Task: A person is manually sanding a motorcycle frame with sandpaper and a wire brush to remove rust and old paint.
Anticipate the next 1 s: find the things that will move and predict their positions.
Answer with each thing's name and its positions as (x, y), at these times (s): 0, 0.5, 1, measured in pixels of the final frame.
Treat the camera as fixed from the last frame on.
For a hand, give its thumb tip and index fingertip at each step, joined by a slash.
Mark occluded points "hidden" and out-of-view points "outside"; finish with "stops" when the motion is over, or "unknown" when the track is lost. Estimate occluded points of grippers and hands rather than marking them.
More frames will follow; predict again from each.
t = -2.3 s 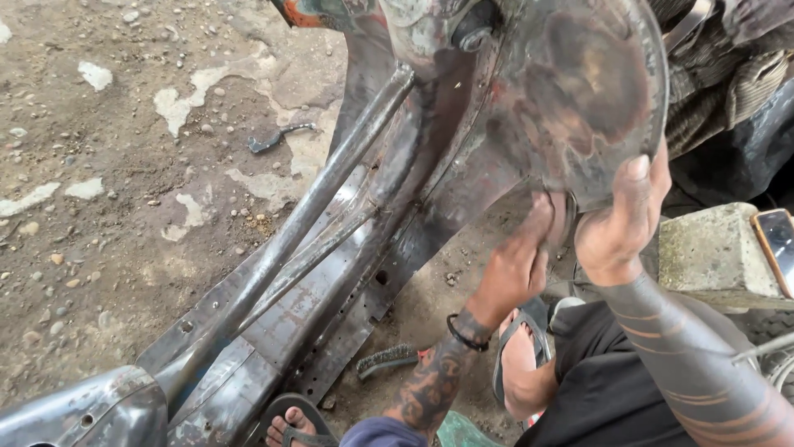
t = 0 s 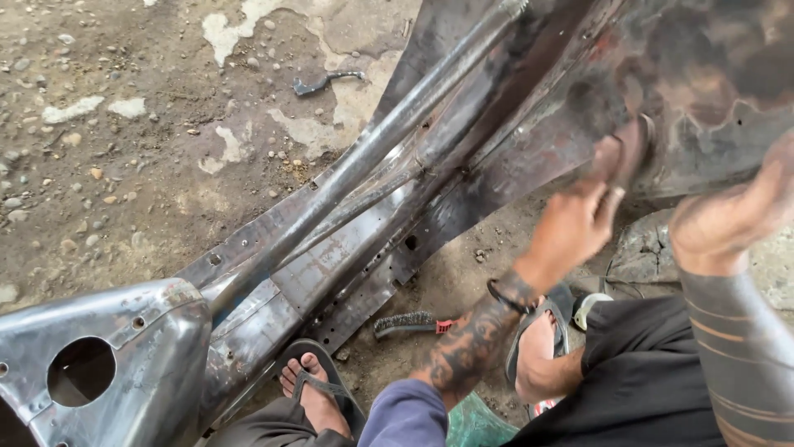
folded reddish-brown sandpaper: (633, 149) (675, 173) (625, 150)
left hand: (621, 198)/(613, 204) (632, 211)/(658, 165) (613, 190)/(612, 142)

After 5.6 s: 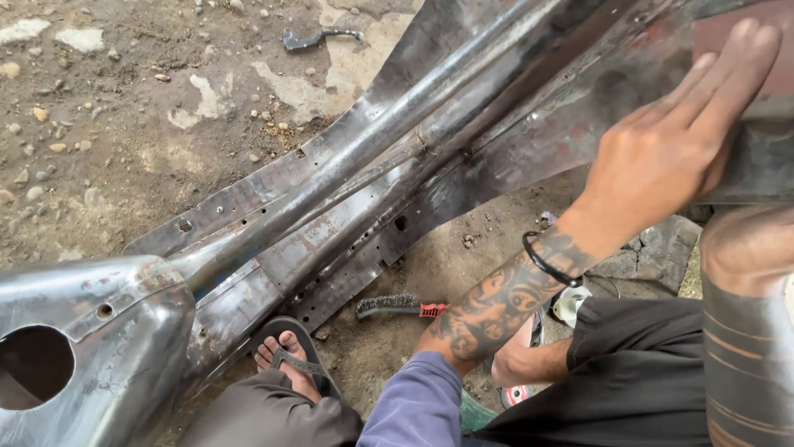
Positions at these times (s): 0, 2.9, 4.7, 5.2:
folded reddish-brown sandpaper: (742, 62) (667, 155) (651, 156) (639, 154)
left hand: (657, 105)/(690, 30) (635, 198)/(655, 141) (617, 199)/(646, 149) (609, 195)/(625, 140)
right hand: (724, 144)/(765, 53) outside outside outside

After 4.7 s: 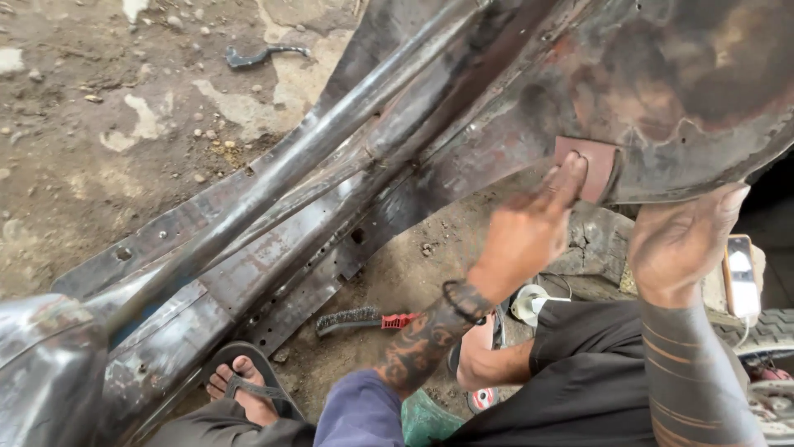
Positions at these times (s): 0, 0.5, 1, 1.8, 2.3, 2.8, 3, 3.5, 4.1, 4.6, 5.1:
folded reddish-brown sandpaper: (586, 169) (574, 167) (553, 160) (491, 163) (405, 203) (501, 136) (472, 161) (465, 167) (401, 225) (389, 274) (395, 290)
left hand: (559, 210)/(579, 163) (551, 206)/(560, 155) (532, 202)/(535, 199) (486, 198)/(493, 157) (433, 229)/(412, 222) (502, 156)/(498, 127) (474, 184)/(463, 156) (472, 189)/(460, 161) (401, 249)/(394, 222) (378, 296)/(381, 284) (412, 317)/(379, 280)
right hand: (743, 191)/(737, 113) (721, 178)/(697, 107) (777, 203)/(774, 102) (743, 199)/(783, 160) (755, 273)/(679, 180) (739, 235)/(679, 203) (713, 223)/(632, 256) (697, 223)/(623, 211) (695, 240)/(594, 232) (581, 269)/(566, 252) (396, 340)/(400, 294)

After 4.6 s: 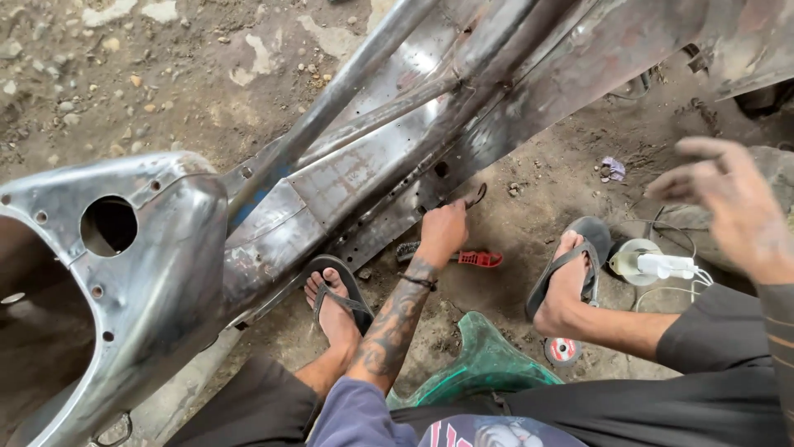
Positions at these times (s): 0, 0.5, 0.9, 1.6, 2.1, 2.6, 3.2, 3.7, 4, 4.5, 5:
folded reddish-brown sandpaper: (469, 196) (469, 189) (405, 224) (422, 193) (410, 205) (406, 211) (431, 187) (474, 151) (471, 144) (469, 154) (428, 180)
left hand: (456, 216)/(461, 207) (483, 212)/(454, 180) (381, 229)/(379, 221) (166, 288)/(108, 231) (160, 290)/(114, 240) (160, 285)/(114, 234) (159, 286)/(115, 236) (156, 290)/(115, 240) (154, 292)/(113, 241) (155, 291)/(115, 241) (154, 285)/(114, 234)
right hand: (698, 168)/(682, 152) (467, 243)/(474, 192) (387, 250)/(377, 198) (425, 199)/(415, 195) (398, 202)/(394, 215) (423, 216)/(400, 209) (431, 192)/(415, 193) (457, 170)/(451, 166) (466, 169)/(448, 165) (456, 173)/(445, 164) (433, 192)/(420, 186)

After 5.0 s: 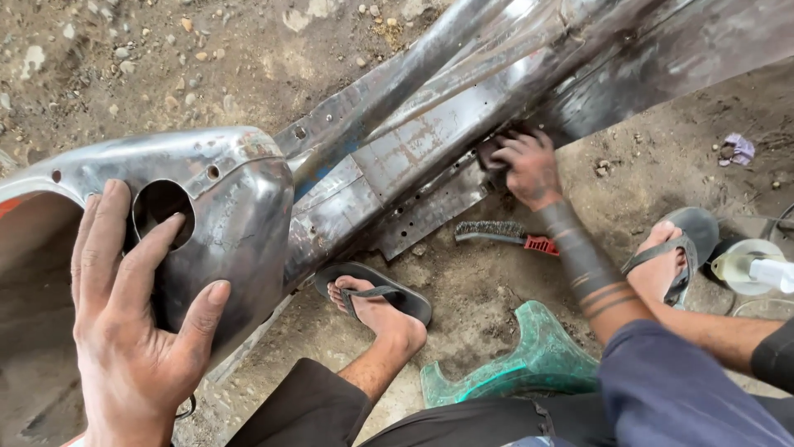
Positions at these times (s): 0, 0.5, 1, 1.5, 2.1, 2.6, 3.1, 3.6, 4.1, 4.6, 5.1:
folded reddish-brown sandpaper: (504, 150) (451, 229) (459, 195) (447, 201) (387, 246) (478, 181) (464, 185) (409, 228) (365, 265) (495, 114) (385, 196)
right hand: (508, 165)/(493, 157) (453, 222)/(446, 228) (446, 193)/(454, 196) (433, 192)/(439, 197) (404, 235)/(388, 237) (494, 173)/(481, 172) (473, 178)/(457, 181) (413, 223)/(398, 234) (372, 263)/(362, 264) (494, 121)/(495, 106) (408, 215)/(374, 193)

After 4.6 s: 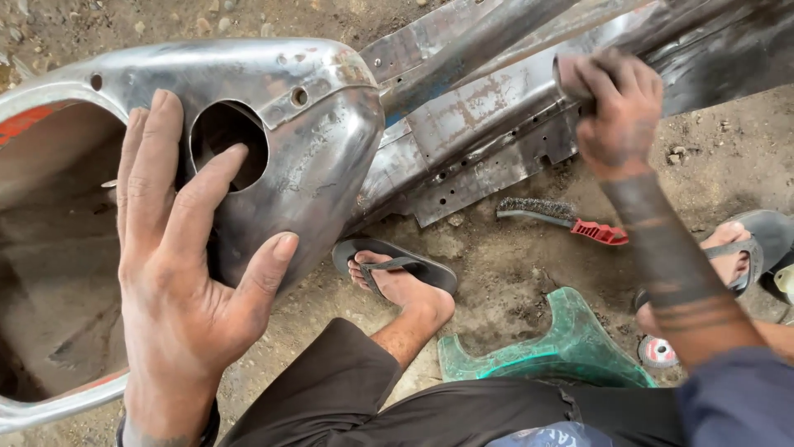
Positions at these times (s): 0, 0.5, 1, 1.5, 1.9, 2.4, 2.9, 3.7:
folded reddish-brown sandpaper: (578, 76) (433, 158) (390, 159) (434, 131) (453, 147) (436, 126) (615, 178) (654, 130)
left hand: (286, 234)/(241, 154) (281, 237)/(235, 154) (284, 245)/(238, 163) (285, 243)/(238, 159) (284, 238)/(240, 155) (282, 237)/(238, 157) (417, 285)/(426, 258) (527, 156)/(548, 107)
right hand: (574, 85)/(581, 67) (455, 182)/(422, 153) (409, 161)/(378, 156) (449, 121)/(435, 112) (469, 146)/(446, 143) (446, 116)/(429, 153) (619, 168)/(618, 182) (669, 117)/(652, 116)

